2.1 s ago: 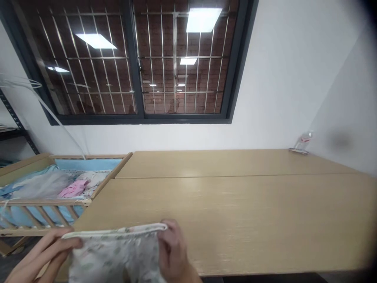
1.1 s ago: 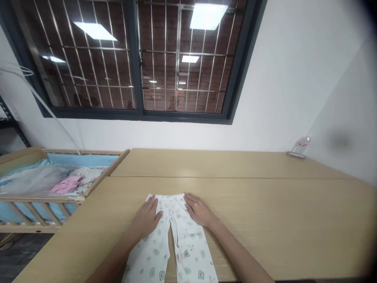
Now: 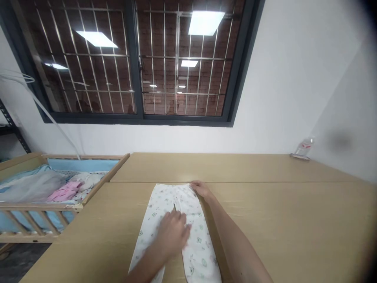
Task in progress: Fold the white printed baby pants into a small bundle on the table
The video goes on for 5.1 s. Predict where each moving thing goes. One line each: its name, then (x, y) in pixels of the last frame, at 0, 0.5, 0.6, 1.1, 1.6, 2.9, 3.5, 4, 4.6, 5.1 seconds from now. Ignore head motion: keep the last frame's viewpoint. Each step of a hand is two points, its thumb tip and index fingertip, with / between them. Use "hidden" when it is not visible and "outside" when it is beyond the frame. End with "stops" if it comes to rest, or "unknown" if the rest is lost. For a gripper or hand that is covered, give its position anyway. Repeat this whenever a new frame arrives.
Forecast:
white printed baby pants: (177, 216) (171, 222) (171, 223) (169, 223) (155, 227) (152, 230) (152, 230) (152, 230) (153, 232) (162, 254)
left hand: (188, 223)/(186, 223) (219, 275)/(214, 268) outside/(214, 272) (205, 260)/(204, 274) (152, 262)/outside outside outside/(150, 278) outside/(150, 277) outside/(139, 281) outside

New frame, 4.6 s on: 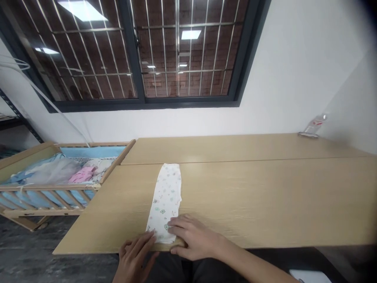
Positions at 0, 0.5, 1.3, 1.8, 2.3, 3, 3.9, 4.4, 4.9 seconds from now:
white printed baby pants: (166, 201) (175, 217) (174, 192) (173, 192) (173, 192) (173, 192) (174, 192) (176, 187) (177, 184)
left hand: (151, 247)/(157, 237) (161, 259)/(167, 252) (167, 173)/(166, 173) (182, 219)/(175, 205) (182, 221)/(177, 208) (180, 222)/(177, 207) (161, 204)/(165, 202) (165, 188)/(164, 192) (166, 180)/(164, 181)
right hand: (172, 253)/(167, 233) (191, 251)/(180, 251) (179, 174)/(177, 173) (164, 191)/(158, 180) (164, 199)/(157, 191) (166, 188)/(161, 179) (185, 215)/(177, 200) (184, 185)/(184, 185) (186, 179)/(187, 178)

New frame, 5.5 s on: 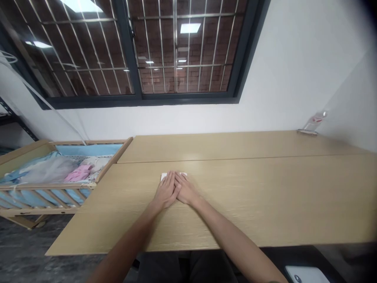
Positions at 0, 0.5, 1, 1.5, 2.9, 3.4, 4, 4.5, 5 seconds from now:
white printed baby pants: (174, 179) (174, 179) (173, 182) (174, 181) (179, 186) stops
left hand: (179, 186)/(175, 172) (176, 186)/(167, 174) (173, 193)/(170, 177) (165, 180)/(166, 176) (176, 194)/(173, 187) (191, 213)/(183, 198) (188, 211)/(181, 197) (186, 209)/(180, 196) (172, 188)/(165, 190)
right hand: (173, 187)/(169, 176) (178, 184)/(178, 173) (178, 192)/(176, 175) (182, 184)/(179, 171) (183, 176)/(186, 174) (171, 197)/(164, 187) (175, 184)/(169, 176) (175, 181)/(172, 170) (183, 175)/(182, 171)

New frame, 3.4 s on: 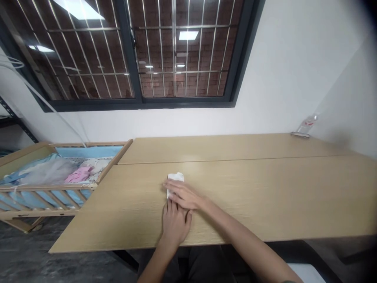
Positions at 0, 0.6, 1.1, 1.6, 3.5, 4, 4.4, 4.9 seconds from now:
white printed baby pants: (176, 183) (176, 183) (176, 183) (177, 187) hidden outside outside (175, 225)
left hand: (189, 212)/(182, 197) (187, 210)/(180, 196) (185, 207)/(179, 195) (171, 189)/(164, 190) unknown
right hand: (171, 196)/(164, 186) (174, 184)/(169, 176) (174, 181)/(171, 171) (181, 176)/(180, 172) unknown

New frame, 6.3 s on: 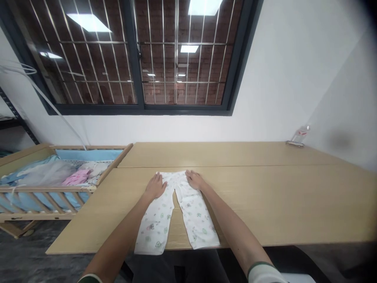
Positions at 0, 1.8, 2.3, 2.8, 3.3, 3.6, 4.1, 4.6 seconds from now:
white printed baby pants: (176, 203) (167, 202) (159, 205) (156, 206) (159, 202) stops
right hand: (188, 177)/(183, 175) (183, 164)/(185, 163) (161, 167)/(163, 164) (155, 172)/(155, 170) (138, 210)/(133, 198) (140, 244)/(128, 229) (150, 215)/(143, 202) (158, 180)/(155, 173)

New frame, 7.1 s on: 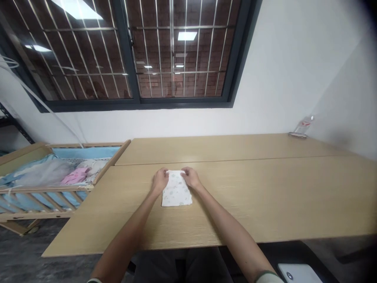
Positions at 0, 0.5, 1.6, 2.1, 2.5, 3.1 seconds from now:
white printed baby pants: (177, 189) (175, 189) (175, 189) (176, 189) (176, 188) (176, 179)
left hand: (167, 172)/(169, 169) (185, 216)/(179, 203) (184, 215)/(180, 202) (164, 205)/(169, 204) (163, 198)/(168, 197) (165, 175)/(165, 179)
right hand: (182, 173)/(181, 170) (167, 195)/(160, 185) (169, 180)/(166, 171) (181, 195)/(178, 188) (187, 205)/(181, 194) (185, 176)/(185, 173)

